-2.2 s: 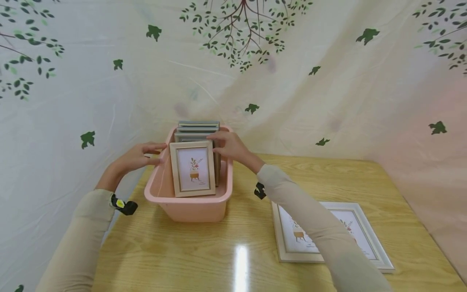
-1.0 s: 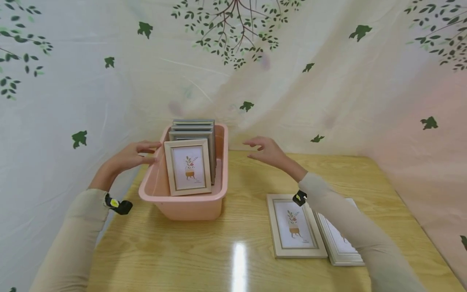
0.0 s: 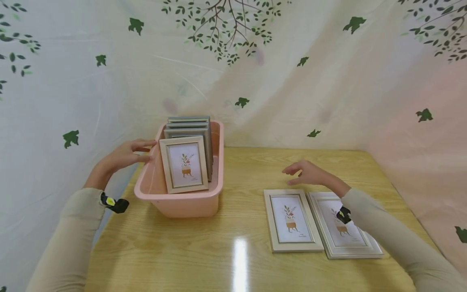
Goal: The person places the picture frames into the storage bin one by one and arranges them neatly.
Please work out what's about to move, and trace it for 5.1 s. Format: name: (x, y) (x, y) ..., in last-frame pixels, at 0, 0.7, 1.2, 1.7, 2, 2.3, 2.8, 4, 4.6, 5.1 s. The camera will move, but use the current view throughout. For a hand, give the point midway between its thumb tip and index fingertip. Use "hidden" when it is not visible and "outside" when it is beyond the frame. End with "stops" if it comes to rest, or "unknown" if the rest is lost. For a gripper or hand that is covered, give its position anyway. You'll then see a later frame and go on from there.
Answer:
beige wooden picture frame: (291, 219) (291, 219) (291, 219) (292, 220) (290, 216) (287, 211) (285, 209) (283, 202) (280, 185) (280, 174)
right hand: (286, 177) (295, 193) (293, 195) (294, 194) (293, 191) (292, 186) (289, 181) (292, 171) (295, 157) (295, 148)

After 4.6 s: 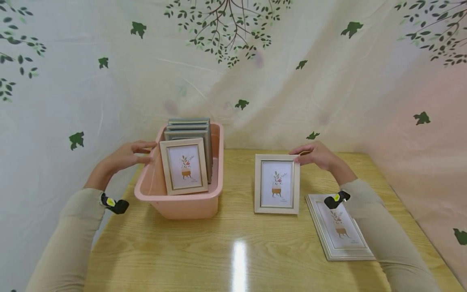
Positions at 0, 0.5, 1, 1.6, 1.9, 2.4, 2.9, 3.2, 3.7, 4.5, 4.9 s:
beige wooden picture frame: (277, 184) (277, 174) (274, 157) (263, 131) (254, 119) (235, 116) (211, 123) (199, 132) (193, 146) (192, 169) (189, 175)
right hand: (293, 158) (294, 149) (293, 133) (287, 107) (282, 95) (266, 92) (239, 98) (225, 104) (216, 118) (209, 145) (205, 155)

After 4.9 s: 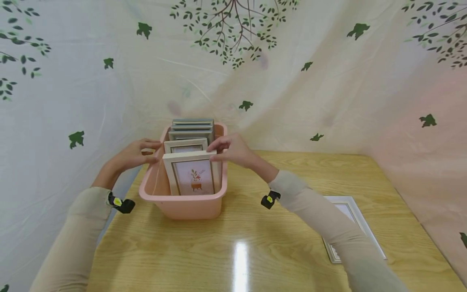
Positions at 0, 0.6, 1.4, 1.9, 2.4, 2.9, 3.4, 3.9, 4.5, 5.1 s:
right hand: (209, 155) (206, 162) (204, 152) (205, 151) (205, 149) (206, 149) (207, 149) (207, 147) (207, 144) (221, 141)

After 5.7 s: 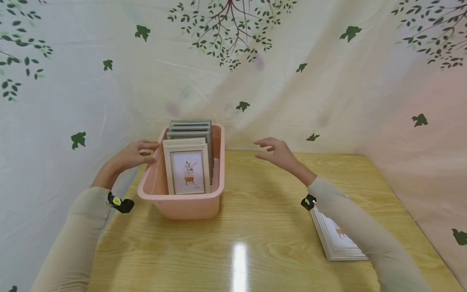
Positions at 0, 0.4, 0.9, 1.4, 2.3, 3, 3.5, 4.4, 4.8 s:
white picture frame: (339, 232) (339, 232) (339, 232) (339, 232) (339, 232) (335, 221) (331, 219) (319, 208) (319, 206)
right hand: (255, 149) (279, 157) (303, 173) (323, 191) (335, 201) (335, 200) (332, 196) (325, 186) (323, 183)

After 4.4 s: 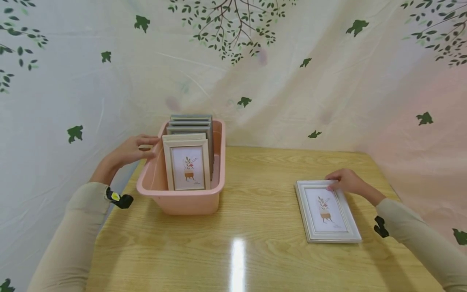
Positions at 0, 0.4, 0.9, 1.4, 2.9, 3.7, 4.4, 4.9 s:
white picture frame: (325, 210) (326, 208) (326, 208) (326, 206) (296, 178) (276, 156) (249, 126) (220, 119)
right hand: (326, 184) (325, 181) (328, 177) (332, 174) (315, 154) (299, 130) (278, 97) (251, 90)

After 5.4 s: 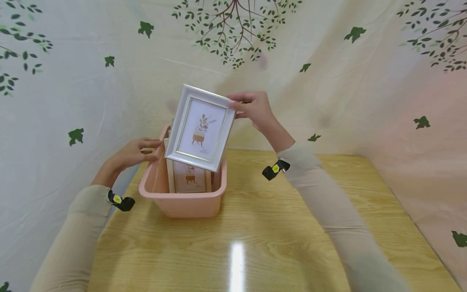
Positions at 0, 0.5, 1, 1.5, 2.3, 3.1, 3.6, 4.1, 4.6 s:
white picture frame: (201, 128) (192, 145) (189, 156) (189, 166) (191, 173) stops
right hand: (229, 101) (213, 117) (206, 129) (204, 139) (202, 148) (202, 156) (202, 152) stops

